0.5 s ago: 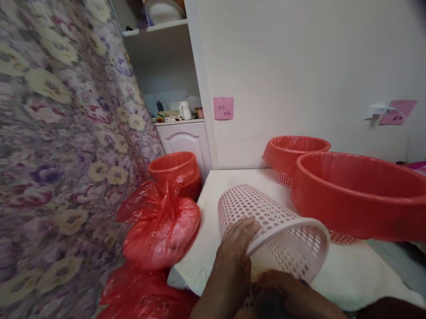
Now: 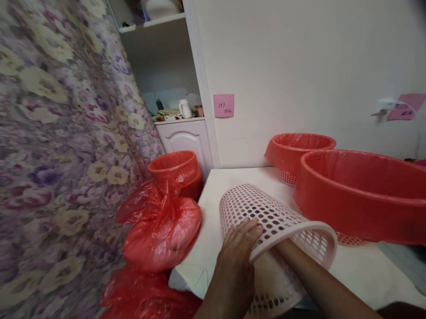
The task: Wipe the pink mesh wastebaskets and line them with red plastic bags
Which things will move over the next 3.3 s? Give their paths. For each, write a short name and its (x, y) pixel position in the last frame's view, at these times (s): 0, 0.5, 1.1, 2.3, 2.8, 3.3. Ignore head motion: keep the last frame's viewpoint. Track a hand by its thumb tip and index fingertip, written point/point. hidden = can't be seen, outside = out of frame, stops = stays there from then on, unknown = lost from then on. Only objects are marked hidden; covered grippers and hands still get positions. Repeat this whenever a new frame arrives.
pink mesh wastebasket: (272, 234) (276, 238) (279, 238) (284, 234) (276, 230) (279, 236)
grey knitted cleaning cloth: hidden hidden (285, 275) (277, 238) hidden hidden
left hand: (240, 270)/(264, 230) (240, 267)/(263, 228) (238, 257)/(263, 224) (253, 267)/(280, 236) (267, 265)/(280, 239) (249, 273)/(275, 241)

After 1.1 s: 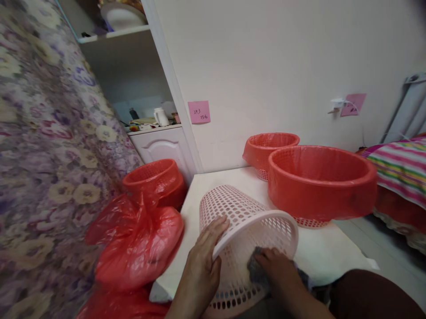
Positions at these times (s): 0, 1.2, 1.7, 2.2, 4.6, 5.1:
grey knitted cleaning cloth: (261, 268) (250, 234) hidden hidden (256, 299) (261, 269)
left hand: (209, 259)/(228, 224) (221, 265)/(242, 232) (235, 260)/(243, 235) (218, 272)/(237, 237) (212, 287)/(203, 264) (211, 268)/(214, 241)
right hand: (271, 274)/(255, 255) (248, 238)/(242, 224) unknown

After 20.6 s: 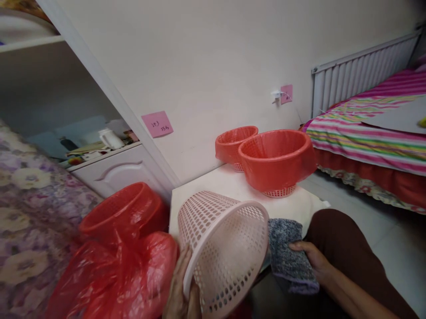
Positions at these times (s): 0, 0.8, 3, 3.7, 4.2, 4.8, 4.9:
pink mesh wastebasket: (220, 245) (225, 241) (226, 240) (229, 242) (226, 243) (223, 243) (226, 241)
grey knitted cleaning cloth: (276, 256) (238, 289) (251, 245) (269, 206) (278, 210) (247, 222) (253, 218)
left hand: (192, 279)/(187, 255) (202, 272)/(200, 245) (211, 270)/(203, 253) (209, 269)/(207, 246) (195, 281)/(181, 265) (204, 273)/(197, 250) (206, 270)/(200, 246)

